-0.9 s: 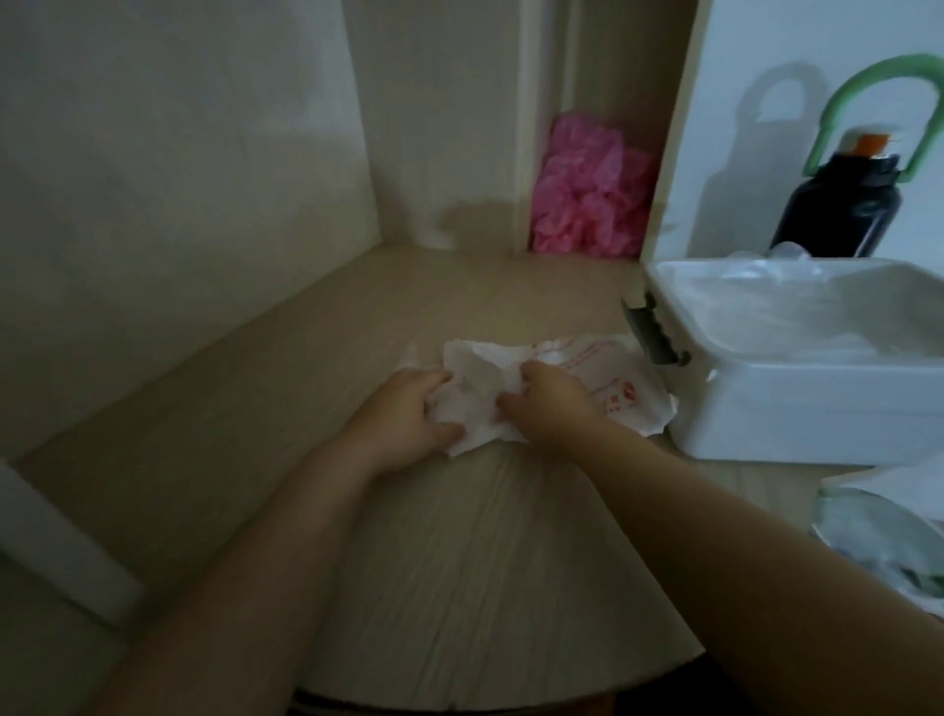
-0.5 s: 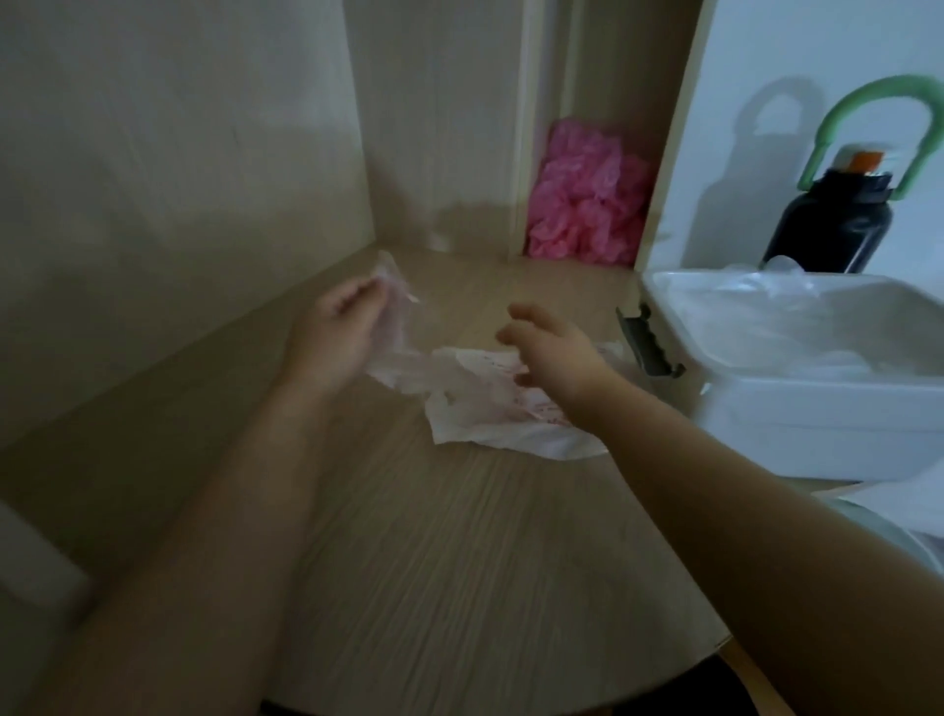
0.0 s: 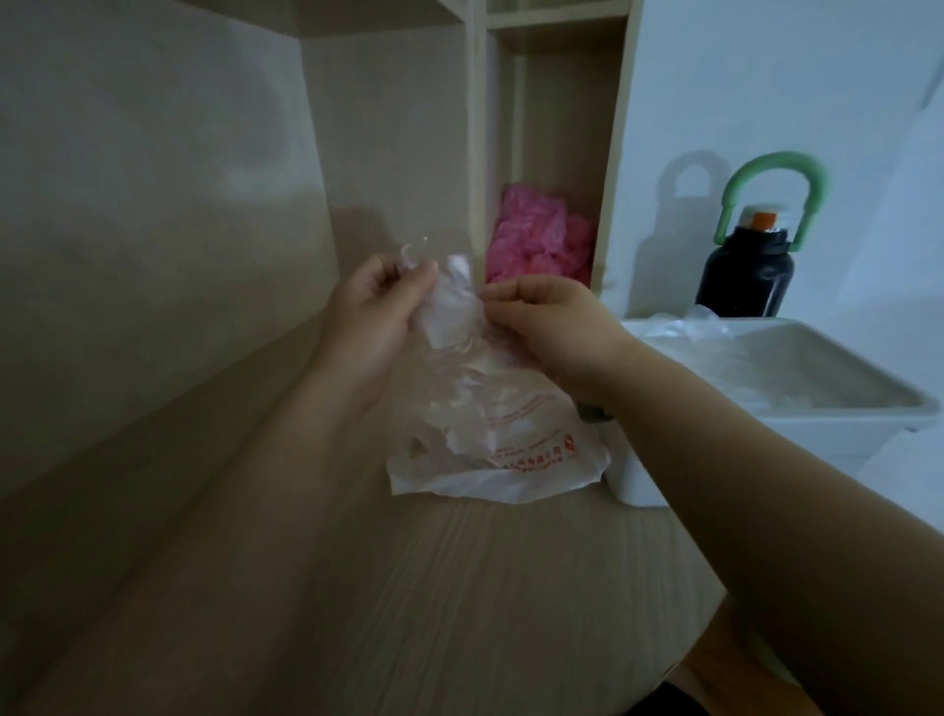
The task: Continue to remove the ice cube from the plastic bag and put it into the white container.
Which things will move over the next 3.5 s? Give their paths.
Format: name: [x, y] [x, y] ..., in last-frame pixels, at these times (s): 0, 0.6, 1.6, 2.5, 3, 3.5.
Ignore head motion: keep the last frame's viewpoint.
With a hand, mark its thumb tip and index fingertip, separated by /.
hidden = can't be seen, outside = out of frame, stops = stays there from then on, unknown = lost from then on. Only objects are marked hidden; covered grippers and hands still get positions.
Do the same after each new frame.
clear thin plastic bag: [453, 347] [621, 283] [706, 354] [691, 396] [708, 361] hidden
white plastic container: [760, 410] [760, 410] [760, 410] [760, 410] [731, 415] [634, 363]
left hand: [438, 265]/[425, 286] [629, 299]/[627, 285] [692, 272]/[691, 225] [643, 442]/[639, 432] [751, 400]/[704, 413] [562, 372]/[544, 371]
right hand: [483, 306]/[471, 306] [623, 258]/[630, 225] [800, 330]/[762, 286] [745, 421]/[716, 409] [702, 392]/[699, 404] [653, 365]/[652, 367]

